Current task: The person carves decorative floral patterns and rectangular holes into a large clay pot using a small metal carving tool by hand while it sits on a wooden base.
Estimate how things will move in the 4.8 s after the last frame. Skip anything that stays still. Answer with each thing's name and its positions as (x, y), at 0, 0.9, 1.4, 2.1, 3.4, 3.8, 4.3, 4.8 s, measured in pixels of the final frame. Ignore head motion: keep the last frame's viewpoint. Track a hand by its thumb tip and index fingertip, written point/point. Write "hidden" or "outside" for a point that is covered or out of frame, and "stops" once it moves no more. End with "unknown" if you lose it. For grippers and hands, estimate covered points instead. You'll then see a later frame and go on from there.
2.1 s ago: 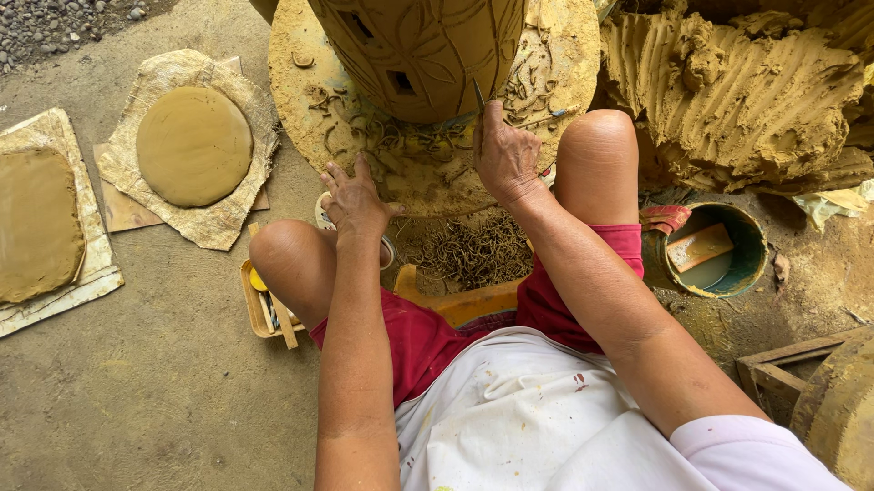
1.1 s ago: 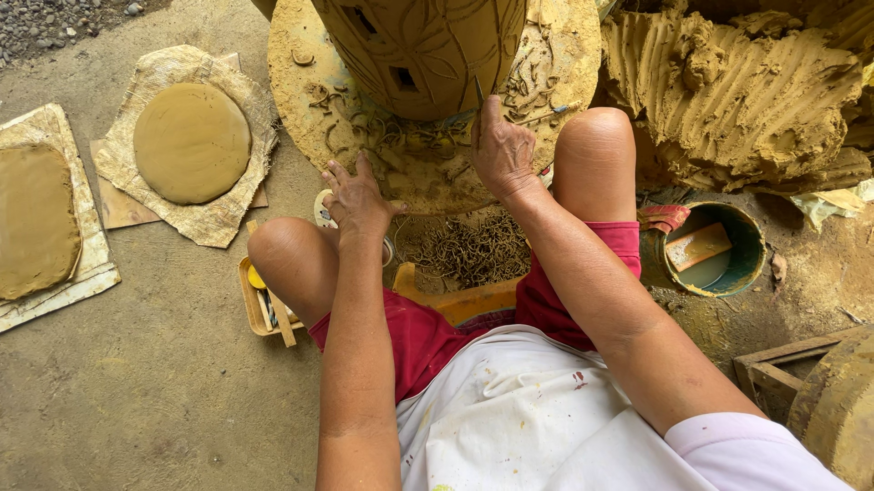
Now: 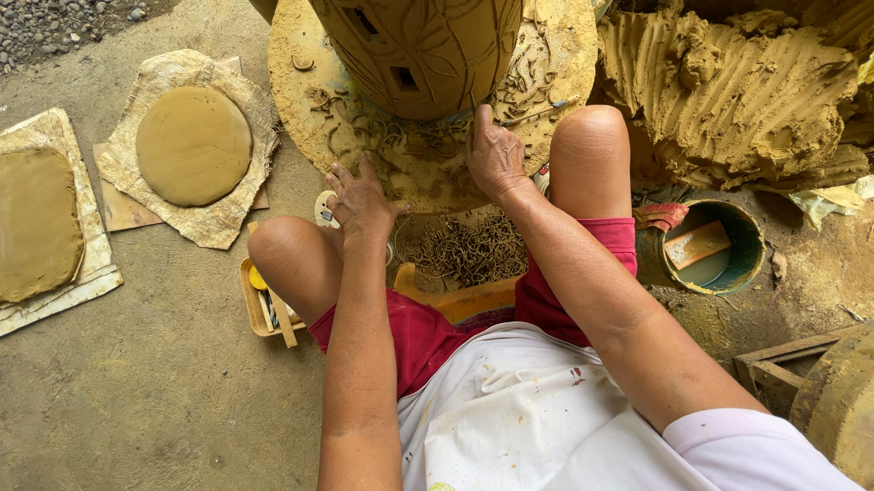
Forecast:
small metal carving knife: (474, 104) (483, 108) (490, 95) (488, 97) (487, 97) (485, 99) (481, 105) (481, 111)
right hand: (475, 126)/(482, 124) (487, 126)/(492, 131) (491, 119)/(499, 117) (490, 119)/(497, 118) (487, 119)/(495, 114) (486, 121)/(493, 120) (481, 129)/(490, 127) (485, 133)/(488, 134)

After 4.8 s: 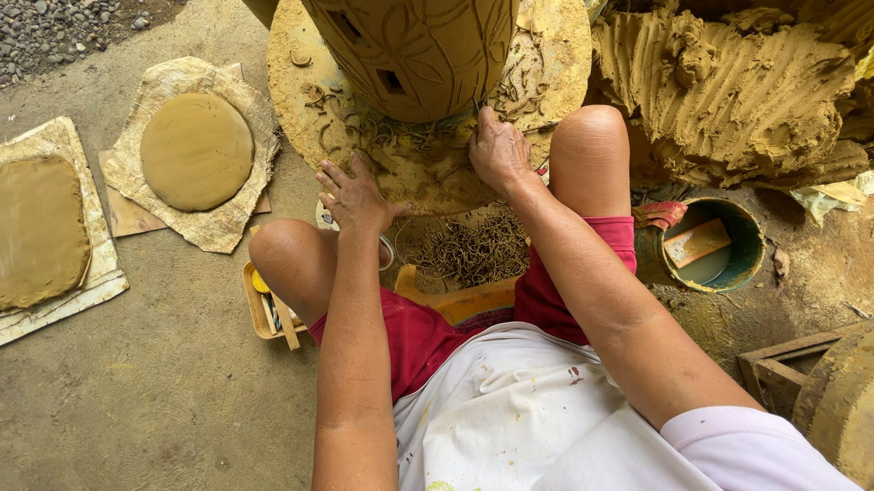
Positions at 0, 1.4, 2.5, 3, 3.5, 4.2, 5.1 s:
small metal carving knife: (477, 108) (481, 124) (465, 112) (470, 117) (492, 97) (491, 93) (475, 87)
left hand: (409, 206)/(350, 154) (438, 149)/(355, 121) (456, 143)/(377, 114) stops
right hand: (481, 130)/(485, 131) (487, 127)/(479, 135) (465, 105)/(462, 117) (476, 115)/(467, 129) (501, 99)/(498, 117) (501, 95)/(497, 112) (476, 84)/(478, 97)

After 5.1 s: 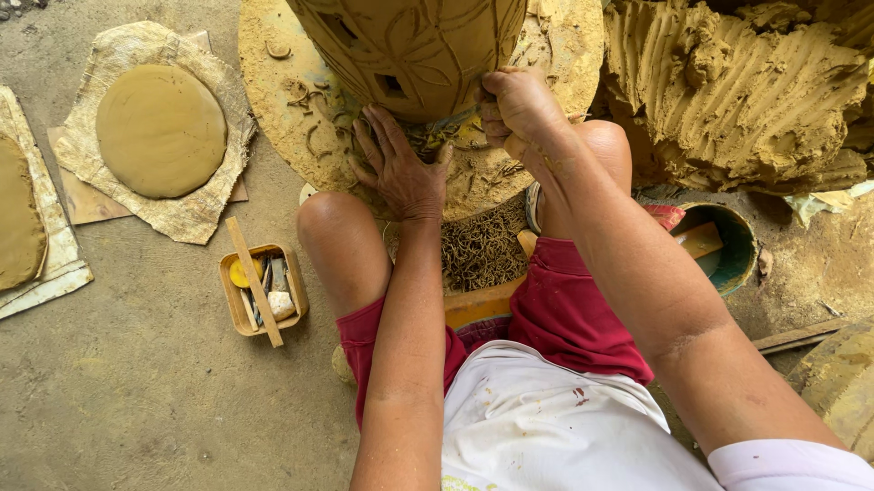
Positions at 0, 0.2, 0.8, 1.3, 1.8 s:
small metal carving knife: (485, 82) (480, 82) (481, 88) (476, 84) (499, 93)
right hand: (485, 78)/(488, 94) (485, 78)/(483, 95) (483, 88)/(482, 104) (478, 79)/(476, 96) (509, 103)/(519, 119)

